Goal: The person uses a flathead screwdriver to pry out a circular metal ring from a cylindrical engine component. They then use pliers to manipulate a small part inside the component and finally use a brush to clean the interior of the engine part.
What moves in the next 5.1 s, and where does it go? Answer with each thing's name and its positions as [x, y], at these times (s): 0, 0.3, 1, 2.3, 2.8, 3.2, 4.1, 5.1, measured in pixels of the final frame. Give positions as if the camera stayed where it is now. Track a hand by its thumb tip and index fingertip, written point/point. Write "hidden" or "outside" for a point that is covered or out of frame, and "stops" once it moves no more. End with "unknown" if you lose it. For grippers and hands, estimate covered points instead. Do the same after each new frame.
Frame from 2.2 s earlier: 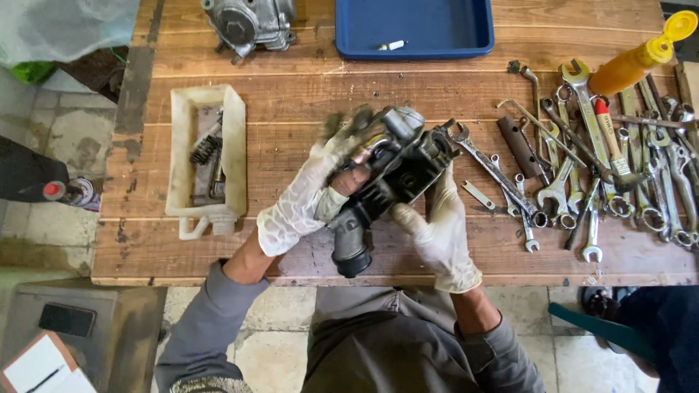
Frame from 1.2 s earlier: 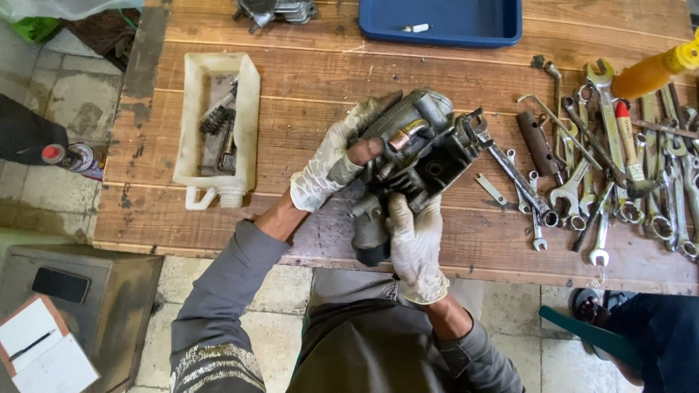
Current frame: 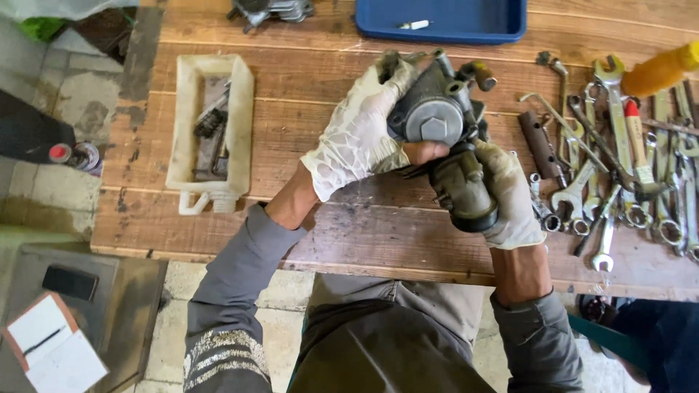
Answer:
grey metal cylinder head with intake pipe: [446, 133] [456, 129] [455, 144] [462, 119] [462, 119] [462, 119] [469, 139] [455, 113]
spark plug: [415, 25] [415, 25] [415, 25] [415, 25] hidden hidden [533, 226] [525, 228]
left hand: [446, 154]/[431, 52] [467, 135]/[447, 48] [488, 175]/[483, 78] outside outside outside [500, 170]/[523, 135] [476, 101]/[492, 66]
right hand: [468, 141]/[444, 142] [498, 141]/[474, 144] [456, 222]/[515, 197] [612, 168]/[600, 148] [418, 11]/[389, 8] [429, 7]/[415, 13] [547, 232]/[542, 211] [537, 231]/[534, 214]

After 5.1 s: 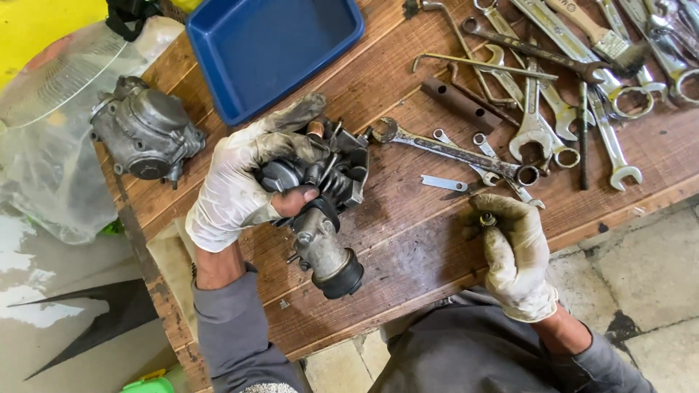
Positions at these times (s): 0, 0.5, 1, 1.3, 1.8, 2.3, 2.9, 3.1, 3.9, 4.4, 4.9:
grey metal cylinder head with intake pipe: [318, 193] [307, 198] [301, 199] [287, 211] [276, 239] [270, 239] [280, 253] [284, 254] [302, 248] [311, 245] [312, 249]
spark plug: [486, 221] [383, 273] [356, 273] hidden hidden hidden [333, 290] [345, 286] [366, 262] [383, 263] [424, 245]
left hand: [316, 186]/[311, 140] [304, 198]/[293, 144] [292, 207]/[271, 132] [262, 214]/[258, 134] [259, 240]/[224, 179] [243, 245]/[192, 180] [270, 261]/[256, 193] [277, 257]/[259, 194] [302, 279]/[288, 216] [307, 278]/[301, 217] [311, 272]/[297, 211]
right hand: [490, 229]/[484, 204] [347, 308]/[343, 245] [310, 309]/[320, 283] [287, 325]/[324, 304] [291, 333]/[303, 309] [295, 338]/[304, 299] [344, 316]/[325, 286] [353, 292]/[326, 276] [371, 273]/[365, 271] [397, 296]/[389, 258] [438, 246]/[432, 234]

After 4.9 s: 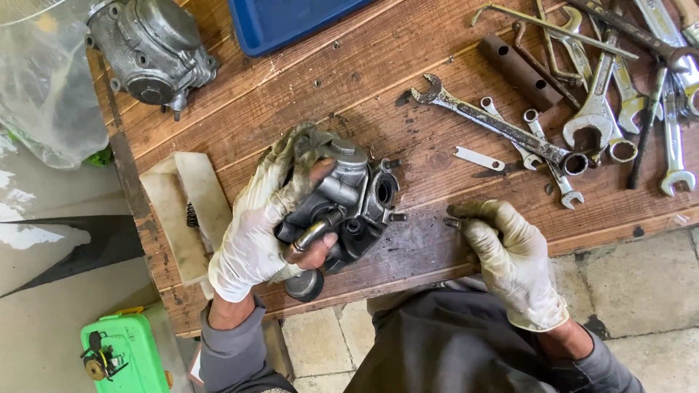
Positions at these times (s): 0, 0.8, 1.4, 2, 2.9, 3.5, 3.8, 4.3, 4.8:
grey metal cylinder head with intake pipe: [336, 207] [364, 208] [351, 213] [290, 200] stops
spark plug: [455, 223] [433, 245] [464, 243] [476, 228] [498, 220] [446, 234] [431, 231] [451, 190] [474, 181]
paintbrush with red-tipped wooden handle: [689, 15] [689, 15] [689, 15] [689, 15] [689, 15] [689, 15] [689, 15] outside [585, 227]
left hand: [332, 231]/[329, 161] [376, 238]/[360, 179] [354, 240]/[325, 169] [266, 211]/[236, 141] [265, 238]/[200, 180] [419, 279]/[429, 233] [428, 237]/[439, 207] [448, 204]/[449, 182] [468, 185]/[479, 193]
right hand: [467, 226]/[460, 213] [443, 260]/[450, 238] [490, 242]/[477, 228] [491, 240]/[490, 228] [514, 237]/[515, 221] [465, 254]/[465, 232] [468, 245]/[461, 227] [685, 22]/[686, 4] [531, 204]/[531, 196]

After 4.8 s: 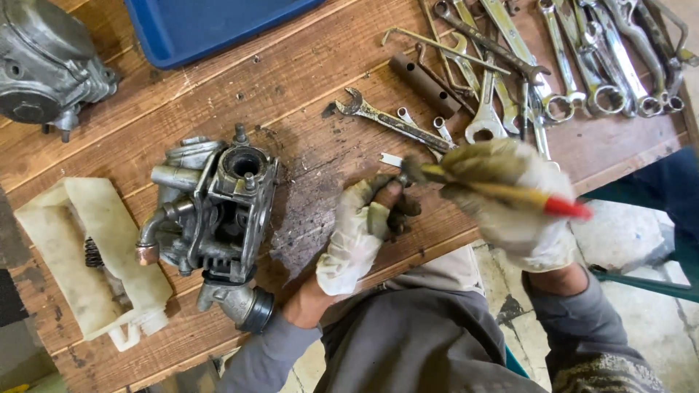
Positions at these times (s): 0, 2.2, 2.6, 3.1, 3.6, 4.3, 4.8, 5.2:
spark plug: [401, 180] [398, 192] [404, 196] [408, 198] [401, 196] [402, 196] [379, 177] [376, 189]
paintbrush with red-tipped wooden handle: [497, 190] [544, 192] [564, 196] [576, 193] [543, 219] [565, 173] [515, 162] [419, 189]
left hand: [396, 184]/[407, 191] [396, 195]/[402, 181] [393, 197]/[402, 188] [403, 198]/[412, 193] [402, 199]/[404, 199] [404, 205]/[401, 188] [374, 185]/[385, 165] [385, 184]/[381, 157]
right hand: [451, 193]/[450, 186] [448, 177]/[443, 174] [454, 195]/[462, 201] [451, 195]/[437, 196] [443, 203]/[442, 202] [444, 174]/[448, 173] [452, 179]/[445, 177] [377, 205]/[380, 194]

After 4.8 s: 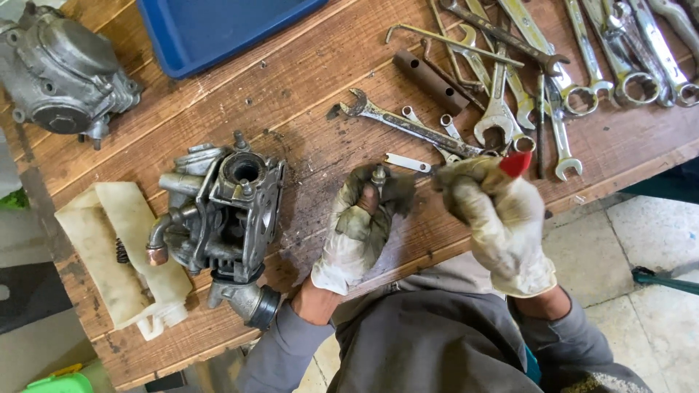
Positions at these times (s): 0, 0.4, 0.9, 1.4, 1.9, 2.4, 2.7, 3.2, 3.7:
spark plug: [379, 180] [376, 192] [384, 190] [372, 181] [368, 179] [365, 177] [376, 184] [375, 175] [374, 175]
paintbrush with red-tipped wooden handle: [488, 172] [409, 193] [418, 202] [431, 207] [420, 225] [438, 192] [425, 184] [447, 224] [429, 233]
left hand: [373, 189]/[385, 168] [385, 187]/[380, 160] [373, 195]/[371, 180] [363, 192]/[358, 177] [355, 186]/[348, 174] [351, 185]/[352, 176] [386, 197]/[380, 177] [365, 186]/[377, 186] [362, 186]/[368, 172]
right hand: [450, 183]/[444, 180] [378, 208]/[380, 197] [410, 194]/[402, 180] [395, 190]/[394, 182] [386, 204]/[383, 193] [386, 181]/[395, 152] [377, 180]/[376, 163] [404, 195]/[389, 185] [401, 179]/[396, 168]

